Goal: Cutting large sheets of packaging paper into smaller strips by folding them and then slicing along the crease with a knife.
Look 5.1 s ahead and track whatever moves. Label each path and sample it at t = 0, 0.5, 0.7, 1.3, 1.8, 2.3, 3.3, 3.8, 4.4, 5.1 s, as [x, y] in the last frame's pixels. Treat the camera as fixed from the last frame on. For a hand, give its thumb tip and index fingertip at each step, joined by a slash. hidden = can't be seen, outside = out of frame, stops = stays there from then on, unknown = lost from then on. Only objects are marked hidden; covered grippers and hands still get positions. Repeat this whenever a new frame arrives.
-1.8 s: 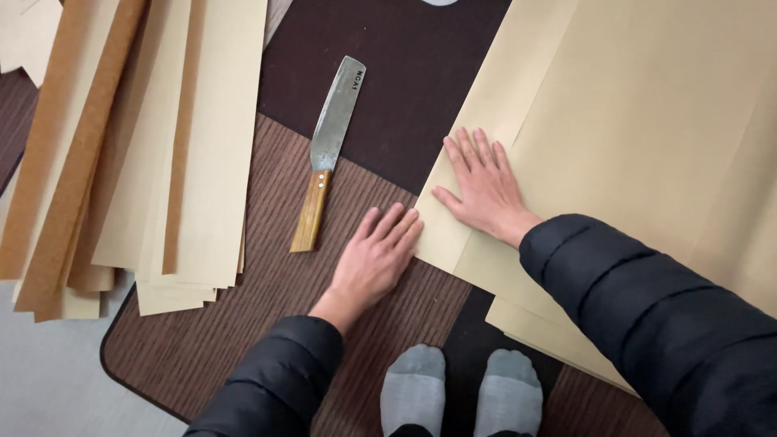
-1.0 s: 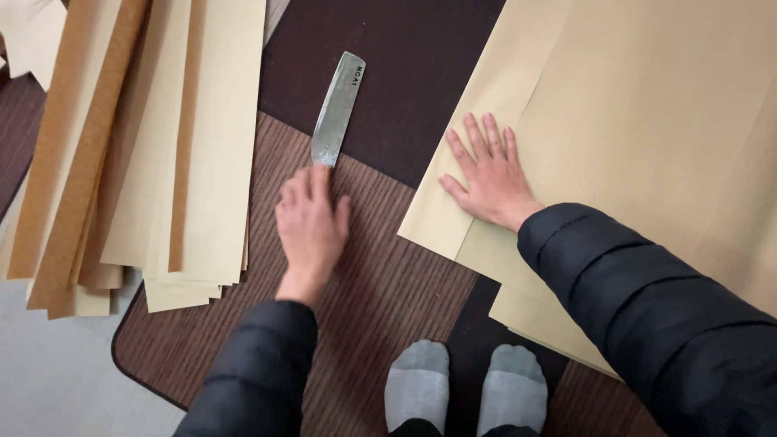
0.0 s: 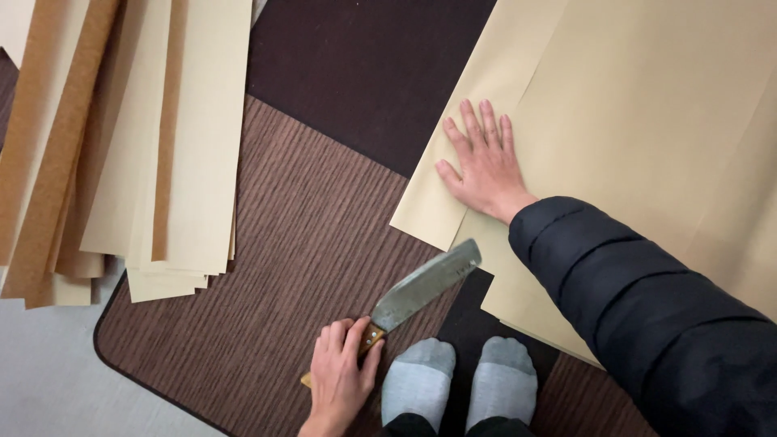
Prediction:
knife with wooden handle: [391, 312] [379, 284] [382, 271] [371, 285] [368, 287] [369, 283] [378, 257] [373, 265] [383, 239] [393, 194]
left hand: [380, 344]/[366, 318] [381, 315]/[362, 296] [384, 300]/[366, 283] [372, 316]/[353, 298] [369, 319]/[350, 301] [370, 314]/[350, 297] [376, 287]/[357, 269] [372, 295]/[355, 277] [381, 269]/[363, 251] [423, 236]/[418, 209]
right hand: [443, 164]/[451, 118] [440, 166]/[450, 119] [438, 169]/[451, 119] [437, 171]/[450, 120] [436, 174]/[450, 123] [436, 175]/[449, 123] [435, 179]/[453, 124] [437, 184]/[455, 127] [437, 194]/[456, 133] [444, 175]/[453, 136]

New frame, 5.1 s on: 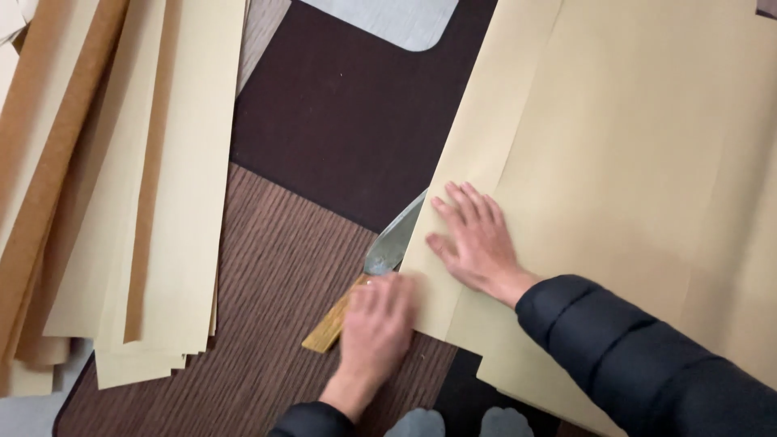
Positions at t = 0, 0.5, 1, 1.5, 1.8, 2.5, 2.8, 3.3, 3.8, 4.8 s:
knife with wooden handle: [381, 257] [381, 257] [371, 270] [379, 264] [385, 240] [402, 192] [410, 173] [425, 129] [420, 128] [419, 154]
left hand: [410, 302]/[405, 275] [418, 301]/[415, 272] [367, 301]/[348, 280] [376, 293]/[357, 273] [381, 269]/[364, 251] [404, 222]/[385, 205] [410, 204]/[392, 186] [424, 160]/[407, 142] [454, 192]/[455, 172] [408, 191]/[393, 169]
right hand: [429, 237]/[437, 198] [449, 135]/[461, 97] [451, 136]/[461, 98] [455, 135]/[463, 100] [455, 135]/[473, 95] [454, 138]/[482, 94] [454, 137]/[484, 93] [454, 137]/[483, 90] [481, 90]/[497, 52] [495, 72]/[517, 29]

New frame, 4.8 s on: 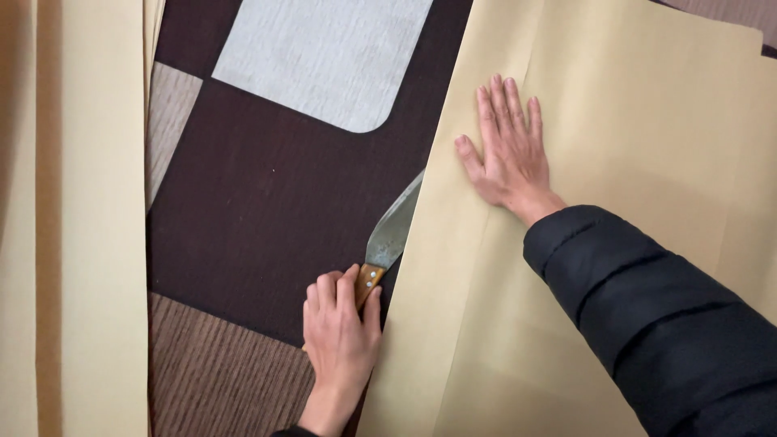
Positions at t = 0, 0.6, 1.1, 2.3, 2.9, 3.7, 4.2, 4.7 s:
knife with wooden handle: [381, 251] [391, 209] [407, 148] [450, 16] [356, 131] outside stops
long tan paper strip: [449, 231] [449, 231] [449, 231] [449, 231] [449, 231] [449, 231] [430, 263] [370, 342]
left hand: [373, 291]/[353, 267] [382, 250]/[361, 228] [400, 195]/[377, 174] [424, 84]/[402, 68] [353, 172]/[323, 159] [403, 370]/[380, 347] [343, 416]/[348, 396] outside
right hand: [463, 140]/[484, 87] [464, 137]/[490, 80] [460, 141]/[487, 83] [455, 145]/[484, 89] [477, 114]/[491, 116] [448, 317]/[463, 257] [446, 286]/[465, 253] [417, 273]/[425, 216]

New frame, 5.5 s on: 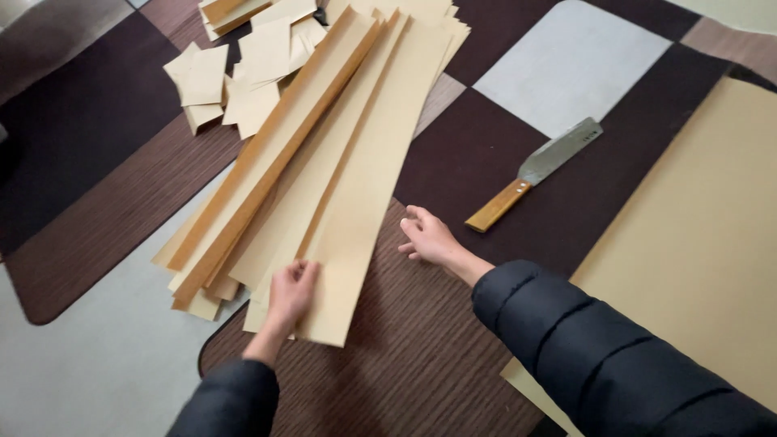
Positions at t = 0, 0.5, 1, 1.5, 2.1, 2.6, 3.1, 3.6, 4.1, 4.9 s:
long tan paper strip: [375, 166] [392, 151] stops
large tan packaging paper sheet: [704, 297] [704, 297] [729, 309] [721, 292] [724, 301] [722, 308] [727, 309] stops
left hand: [322, 265]/[324, 272] [337, 240]/[331, 230] [510, 278]/[515, 248] [509, 297]/[521, 264] [506, 302]/[526, 268] [506, 319]/[532, 285] [502, 327]/[528, 292] stops
right hand: [406, 221]/[413, 209] [525, 240]/[513, 231] [563, 320]/[572, 285] [537, 297]/[549, 268] [546, 278]/[552, 292] [546, 312]/[556, 322] [560, 310]/[566, 321] stops

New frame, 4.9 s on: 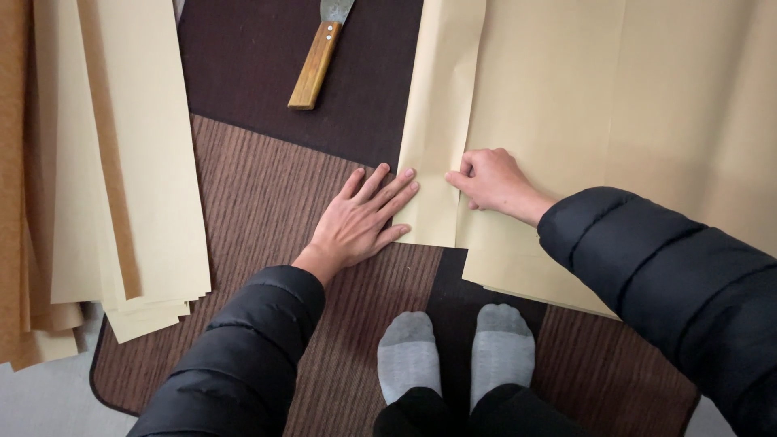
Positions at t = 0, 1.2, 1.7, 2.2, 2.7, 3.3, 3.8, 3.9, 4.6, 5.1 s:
large tan packaging paper sheet: [601, 103] [592, 98] [584, 104] [586, 109] [578, 108] stops
left hand: [406, 229]/[416, 183] [392, 237]/[399, 194] [390, 240]/[397, 196] [376, 250]/[387, 208] [361, 218]/[392, 183] [362, 268]/[378, 249] [385, 198]/[393, 163] [383, 199]/[390, 163] [383, 208]/[392, 174] [382, 199]/[387, 164]
right hand: [456, 182]/[464, 188] [405, 199]/[388, 178] [405, 161]/[390, 130] [403, 153]/[390, 121] [395, 160]/[389, 120] [394, 160]/[388, 120] [397, 138]/[382, 106] [396, 118]/[380, 84] [388, 138]/[384, 97] [406, 12]/outside

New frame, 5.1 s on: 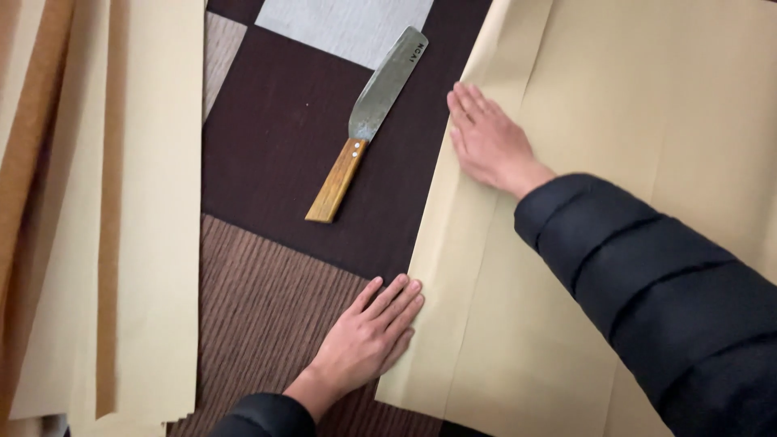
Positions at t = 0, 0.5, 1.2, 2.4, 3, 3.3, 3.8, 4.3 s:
left hand: [411, 332]/[420, 292] [453, 204]/[454, 163] [454, 206]/[455, 168] [453, 202]/[453, 165] [450, 208]/[450, 175] [444, 224]/[445, 190] [422, 329]/[420, 292] [427, 291]/[431, 252]
right hand: [454, 129]/[454, 93] [453, 128]/[455, 92] [455, 78]/[471, 41] [464, 17]/outside [414, 140]/[445, 104] [410, 162]/[439, 122] [399, 256]/[412, 205] [422, 269]/[426, 225]

